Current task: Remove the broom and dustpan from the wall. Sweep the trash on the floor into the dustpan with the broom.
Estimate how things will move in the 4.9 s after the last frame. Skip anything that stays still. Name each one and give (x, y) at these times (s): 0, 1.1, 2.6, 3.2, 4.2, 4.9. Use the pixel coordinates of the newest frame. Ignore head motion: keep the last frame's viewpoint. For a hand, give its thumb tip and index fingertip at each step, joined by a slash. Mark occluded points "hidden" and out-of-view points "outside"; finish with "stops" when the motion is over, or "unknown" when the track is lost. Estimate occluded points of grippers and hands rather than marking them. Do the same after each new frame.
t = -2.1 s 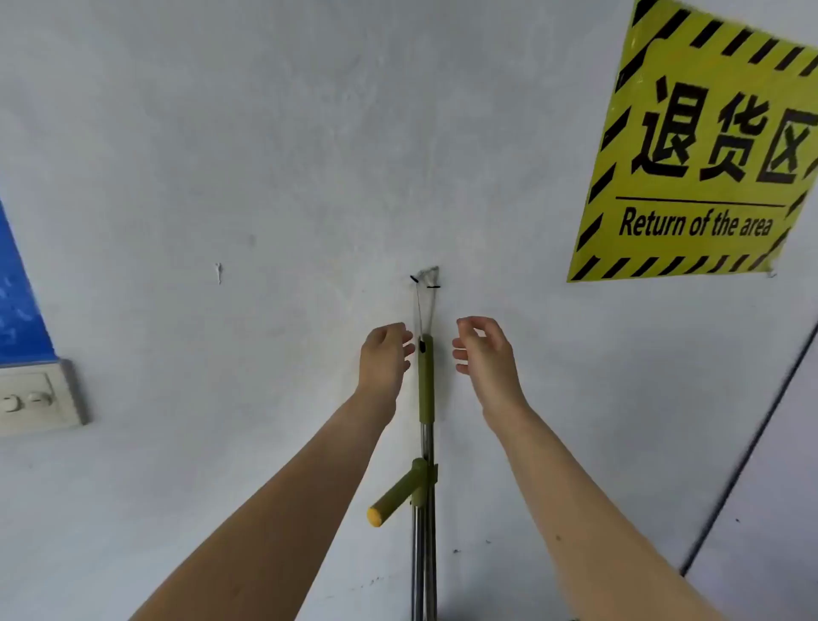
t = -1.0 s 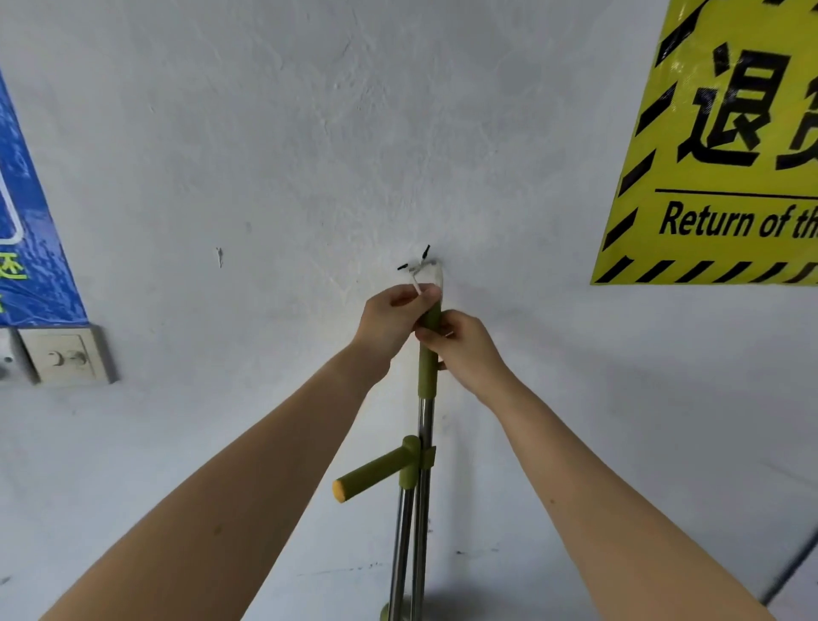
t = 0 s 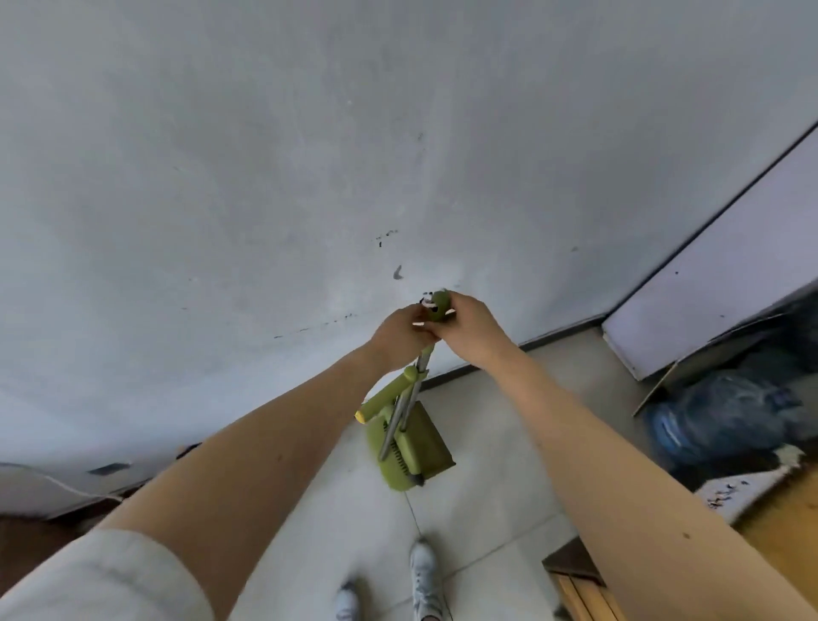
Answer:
green broom with metal handle: (410, 397) (415, 412) outside outside hidden hidden
green long-handled dustpan: (399, 448) (421, 448) outside outside outside outside
left hand: (430, 335)/(437, 327) (403, 401)/(390, 401) outside outside unknown
right hand: (425, 324)/(422, 314) (421, 349)/(418, 347) outside unknown

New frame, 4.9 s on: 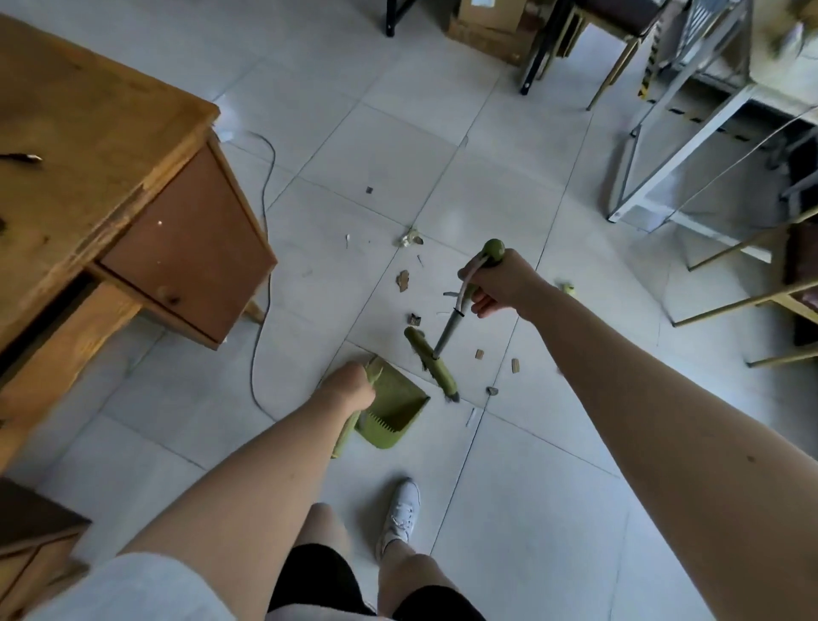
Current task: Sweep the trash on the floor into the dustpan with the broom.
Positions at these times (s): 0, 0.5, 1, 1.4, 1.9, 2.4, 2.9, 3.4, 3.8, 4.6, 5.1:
green broom with metal handle: (447, 333) (436, 357) (436, 343) (417, 290) (427, 154) (403, 86) (381, 99) (400, 139) (435, 199) (387, 228) (449, 239)
green long-handled dustpan: (389, 405) (392, 423) (381, 443) (369, 383) (379, 272) (375, 159) (357, 96) (357, 127) (388, 193) (389, 284) (375, 267)
cardboard and paper scraps: (404, 280) (404, 280) (404, 280) (404, 280) (404, 280) (404, 280) (404, 280) (404, 280) (412, 254) (418, 224) (424, 224)
left hand: (368, 389)/(357, 382) (383, 419)/(356, 405) (373, 378)/(359, 375) (353, 339)/(338, 337) (341, 234)/(330, 239) (340, 114)/(327, 136) (319, 62)/(310, 81) (311, 73)/(298, 95) (345, 145)/(332, 162) (310, 232)/(302, 253) (337, 212)/(325, 228)
right hand: (461, 275)/(464, 287) (470, 309)/(469, 307) (480, 261)/(475, 271) (437, 255)/(439, 256) (442, 175)/(443, 166) (414, 109)/(414, 113) (400, 119)/(398, 123) (428, 156)/(428, 166) (472, 212)/(470, 221) (434, 236)/(435, 238) (499, 234)/(501, 242)

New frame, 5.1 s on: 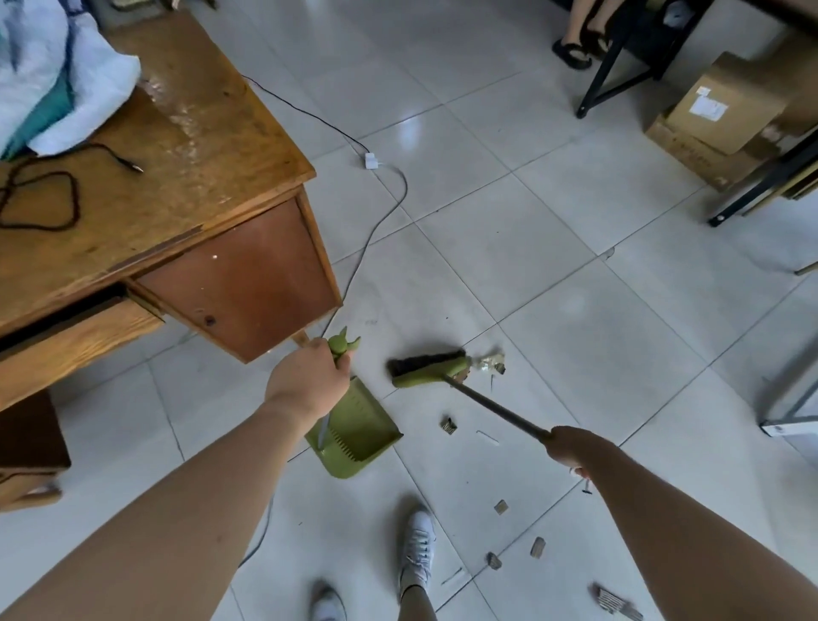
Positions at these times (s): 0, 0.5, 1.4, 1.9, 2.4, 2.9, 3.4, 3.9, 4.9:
green broom with metal handle: (492, 406) (589, 422) (606, 410) (541, 494) (615, 447) (657, 367) (654, 397) (616, 532) outside
green long-handled dustpan: (354, 430) (430, 410) (466, 409) (372, 461) (391, 492) (510, 448) (557, 447) (505, 574) outside
cardboard and paper scraps: (470, 374) (569, 371) (546, 386) (487, 426) (489, 411) (489, 411) (489, 411) (489, 429) (490, 431)
left hand: (343, 346)/(325, 354) (420, 328)/(396, 336) (430, 311)/(404, 320) (376, 364)/(347, 368) (382, 371)/(355, 383) (458, 352)/(431, 369) (502, 365)/(477, 381) (466, 462)/(435, 475) outside
right hand: (555, 440)/(556, 446) (661, 456)/(679, 477) (628, 465)/(624, 473) (580, 558)/(573, 567) (648, 501)/(644, 506) (682, 395)/(674, 400) (687, 447)/(683, 458) (651, 594)/(654, 610) outside

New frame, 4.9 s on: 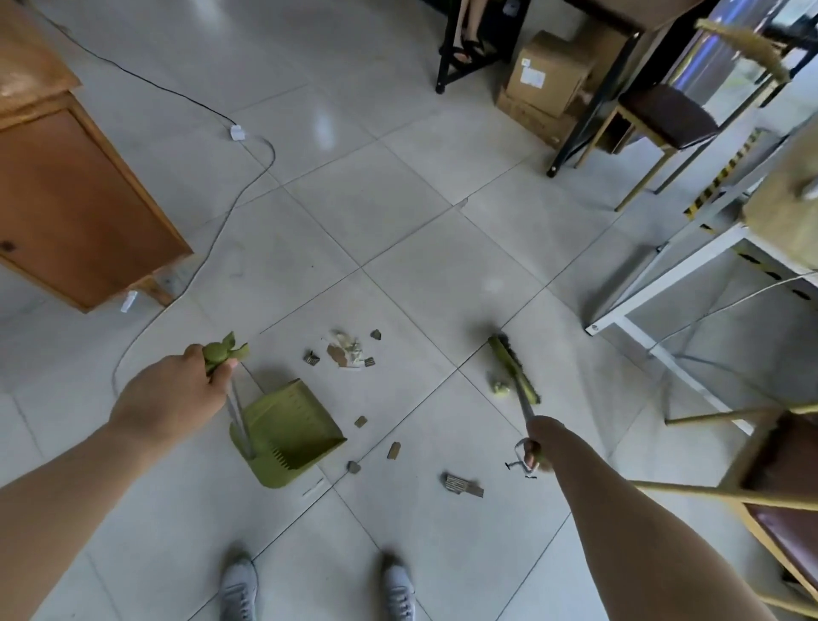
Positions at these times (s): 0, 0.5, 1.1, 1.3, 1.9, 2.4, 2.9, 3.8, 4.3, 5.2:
green broom with metal handle: (521, 394) (441, 400) (426, 405) (473, 440) (340, 519) (201, 407) (154, 495) (83, 378) (115, 342) (267, 286)
green long-handled dustpan: (286, 433) (308, 504) (229, 525) (199, 502) (101, 489) outside outside outside outside (105, 324)
cardboard and paper scraps: (345, 351) (345, 351) (345, 351) (345, 351) (345, 351) (171, 377) (339, 351) stops
left hand: (226, 362)/(194, 377) (214, 426)/(186, 449) (160, 430)/(129, 452) (156, 406)/(122, 417) (58, 406)/(32, 405) outside outside outside outside (108, 245)/(87, 256)
right hand: (539, 436)/(529, 437) (407, 431)/(409, 436) (433, 428)/(426, 441) (481, 474)/(471, 478) (321, 528)/(301, 543) (206, 416)/(185, 420) (165, 503)/(138, 505) (128, 368)/(104, 359) (164, 337)/(155, 319) (255, 289)/(239, 284)

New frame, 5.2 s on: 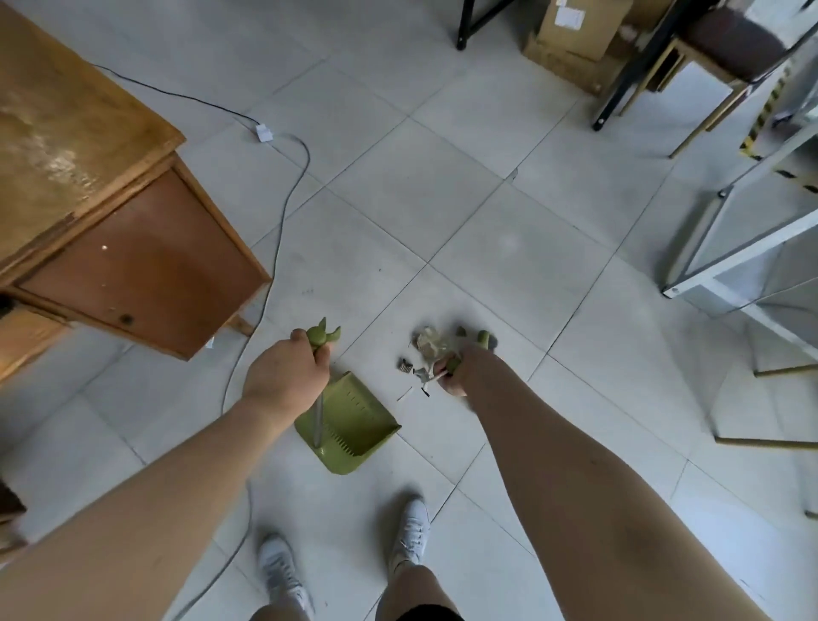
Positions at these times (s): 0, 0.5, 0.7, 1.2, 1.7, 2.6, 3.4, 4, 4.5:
green broom with metal handle: (476, 348) (468, 370) (490, 355) (496, 371) (465, 451) (442, 460) (411, 532) outside outside
green long-handled dustpan: (345, 423) (368, 484) (385, 487) (420, 483) (411, 513) (357, 544) (353, 559) outside outside
cardboard and paper scraps: (429, 350) (429, 350) (429, 350) (429, 350) (428, 425) (399, 446) (369, 507) outside outside
left hand: (323, 338)/(302, 352) (340, 388)/(320, 403) (358, 395)/(340, 412) (384, 421)/(368, 439) (381, 453)/(362, 465) (329, 495)/(312, 506) (324, 506)/(306, 515) (349, 592)/(327, 597) outside
right hand: (454, 350)/(453, 353) (464, 365)/(458, 378) (478, 367)/(466, 370) (515, 409)/(513, 414) (492, 501)/(491, 520) (444, 496)/(441, 508) (445, 576)/(443, 595) outside outside

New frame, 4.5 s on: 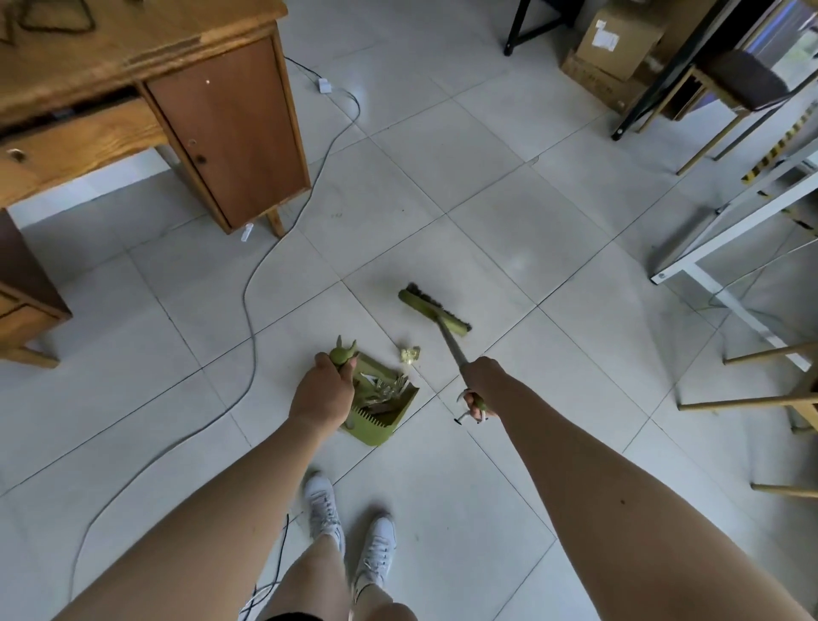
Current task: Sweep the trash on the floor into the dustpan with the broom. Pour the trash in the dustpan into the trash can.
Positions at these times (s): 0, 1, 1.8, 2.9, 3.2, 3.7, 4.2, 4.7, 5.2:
green broom with metal handle: (452, 344) (431, 395) (432, 410) (445, 401) (420, 388) (344, 351) (208, 334) outside outside
green long-handled dustpan: (377, 402) (379, 425) (375, 432) (366, 430) (356, 429) (290, 428) (177, 440) (78, 518) outside
cardboard and paper scraps: (381, 391) (387, 410) (384, 415) (379, 413) (374, 413) (335, 405) (258, 396) (180, 425) (35, 581)
left hand: (349, 357)/(330, 370) (358, 404)/(341, 415) (355, 401)/(337, 409) (347, 400)/(330, 410) (341, 389)/(325, 398) (252, 354)/(244, 348) (73, 327)/(64, 347) outside outside
right hand: (474, 379)/(467, 390) (487, 395)/(484, 396) (493, 407)/(490, 407) (512, 387)/(516, 398) (479, 385)/(479, 391) (393, 286)/(375, 306) (165, 155)/(159, 179) outside outside

